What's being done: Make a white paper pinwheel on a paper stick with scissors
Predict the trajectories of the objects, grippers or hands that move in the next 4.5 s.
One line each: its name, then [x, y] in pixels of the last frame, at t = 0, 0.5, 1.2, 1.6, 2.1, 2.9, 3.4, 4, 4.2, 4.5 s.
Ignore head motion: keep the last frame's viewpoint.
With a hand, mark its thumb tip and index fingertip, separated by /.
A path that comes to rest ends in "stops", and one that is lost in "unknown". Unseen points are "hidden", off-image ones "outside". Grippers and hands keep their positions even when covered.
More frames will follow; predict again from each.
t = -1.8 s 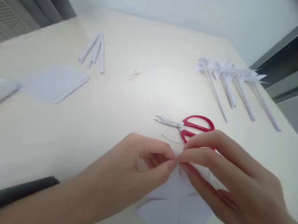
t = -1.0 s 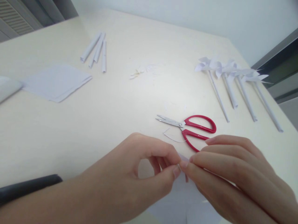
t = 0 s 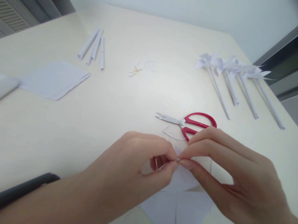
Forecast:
white paper square with diagonal slits: [178, 190] [175, 192] [175, 190] [175, 182] [174, 179] [175, 178] [184, 196] [180, 186] [182, 185] [183, 192]
tiny wooden pin: hidden hidden hidden hidden hidden hidden [187, 180] [186, 167] [188, 168] [182, 171]
left hand: [171, 163]/[175, 179] [170, 163]/[170, 181] [172, 160]/[176, 178] [172, 155]/[176, 163] [169, 155]/[171, 165] [168, 160]/[175, 166] [176, 175]/[182, 183] [171, 167]/[174, 168] [173, 166]/[175, 166] [172, 172]/[179, 172]
right hand: [187, 163]/[186, 166] [184, 163]/[184, 162] [187, 160]/[189, 165] [190, 159]/[191, 164] [188, 160]/[189, 164] [186, 162]/[188, 166] [184, 178]/[186, 177] [184, 166]/[187, 164] [186, 167]/[191, 164] [212, 188]/[195, 195]

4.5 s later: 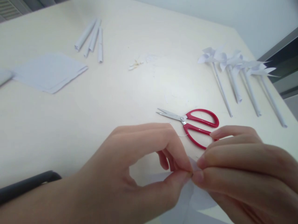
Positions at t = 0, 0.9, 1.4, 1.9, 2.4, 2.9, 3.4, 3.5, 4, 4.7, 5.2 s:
red-handled scissors: [188, 120] [188, 120] [188, 120] [188, 120] [188, 120] [188, 120] [203, 122] [206, 126] hidden hidden hidden
white paper square with diagonal slits: [192, 196] [185, 198] [184, 196] [170, 198] [165, 197] [162, 193] [169, 183] [169, 183] [169, 189] [172, 184] [168, 184]
tiny wooden pin: [192, 174] [196, 164] [196, 163] [188, 160] [188, 160] hidden hidden hidden hidden [211, 142] [211, 145]
left hand: [177, 172]/[186, 173] [186, 162]/[191, 167] [182, 169]/[192, 164] [181, 158]/[192, 163] [182, 159]/[191, 167] [177, 153]/[182, 158] [179, 143]/[183, 148] [180, 142]/[182, 145] [184, 143]/[188, 144] [189, 147]/[187, 145] [178, 146]/[185, 143]

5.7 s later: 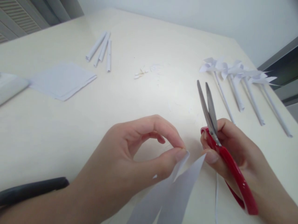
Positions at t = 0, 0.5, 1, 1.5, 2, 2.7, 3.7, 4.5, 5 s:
red-handled scissors: [217, 142] [222, 132] [227, 136] [222, 142] [219, 137] [206, 127] [210, 116] [193, 121] [192, 124]
white paper square with diagonal slits: [168, 192] [170, 194] [170, 164] [170, 163] [178, 182] [163, 180] [167, 178] [167, 178] [168, 189]
left hand: [180, 149]/[183, 155] [174, 143]/[170, 148] [167, 125]/[163, 126] [168, 122]/[168, 116] [168, 155]/[178, 151] [175, 156]/[175, 148] [171, 159]/[175, 148] [174, 156]/[176, 148] [178, 161]/[177, 150]
right hand: [196, 151]/[210, 145] [213, 137]/[203, 146] [203, 153]/[209, 146] [202, 162]/[214, 148] [201, 157]/[206, 146] [203, 135]/[198, 130] [203, 138]/[201, 134] [199, 131]/[199, 122] [198, 139]/[196, 129]

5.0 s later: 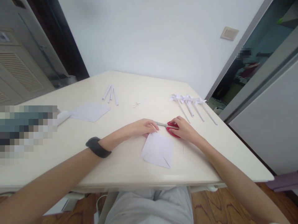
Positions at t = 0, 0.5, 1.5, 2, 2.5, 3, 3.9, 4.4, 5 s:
white paper square with diagonal slits: [158, 149] [158, 149] [160, 145] [160, 150] [158, 151] [161, 153] hidden hidden [148, 132]
left hand: [159, 131]/[160, 132] [157, 128]/[159, 130] [156, 130]/[158, 125] [157, 132]/[161, 127] [158, 133]/[162, 129] [155, 135]/[161, 129] [72, 112]/[67, 99] [72, 115]/[71, 104] [126, 131]/[128, 115]
right hand: [170, 129]/[169, 125] [172, 124]/[169, 124] [161, 133]/[156, 129] [160, 133]/[156, 131] [159, 136]/[157, 132] [159, 137]/[156, 136] unknown

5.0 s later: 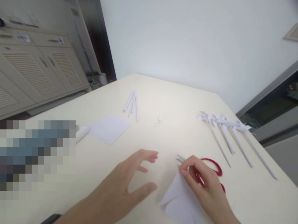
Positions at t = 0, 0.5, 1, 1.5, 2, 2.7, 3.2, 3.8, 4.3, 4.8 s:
white paper square with diagonal slits: [183, 198] [212, 194] [198, 170] [191, 184] [192, 203] [204, 218] [207, 223] [205, 218] [208, 222] [207, 217]
tiny wooden pin: hidden hidden hidden [204, 163] [200, 177] [205, 186] hidden hidden hidden hidden
left hand: [150, 186]/[155, 157] [215, 178]/[213, 162] [201, 155]/[197, 152] [203, 170]/[199, 166] [200, 182]/[196, 181] [204, 191]/[205, 203] [204, 189]/[207, 197] [203, 187]/[206, 194] [206, 191]/[210, 201] [207, 189]/[207, 194]
right hand: [184, 172]/[183, 177] [220, 167]/[215, 164] [210, 164]/[209, 168] [204, 169]/[200, 171] [200, 182]/[198, 181] [208, 190]/[206, 191] [211, 191]/[208, 190] [211, 192]/[209, 189] [216, 195]/[211, 198] [214, 194]/[208, 199]

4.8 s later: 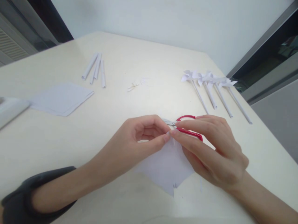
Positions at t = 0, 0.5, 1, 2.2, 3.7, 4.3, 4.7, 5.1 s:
white paper square with diagonal slits: [170, 162] [172, 168] [168, 166] [168, 167] [166, 163] [169, 167] [172, 166] [178, 149]
left hand: [173, 136]/[173, 141] [171, 139]/[175, 144] [170, 141]/[175, 148] [171, 141]/[175, 146] [166, 142]/[170, 143] [165, 145]/[169, 150] [166, 149]/[173, 149] [166, 151]/[182, 140]
right hand: [183, 140]/[173, 146] [184, 134]/[177, 134] [179, 139]/[175, 139] [179, 136]/[177, 140] [178, 143]/[176, 142] [180, 148]/[180, 151] [183, 147]/[183, 150] [187, 137]/[189, 141]

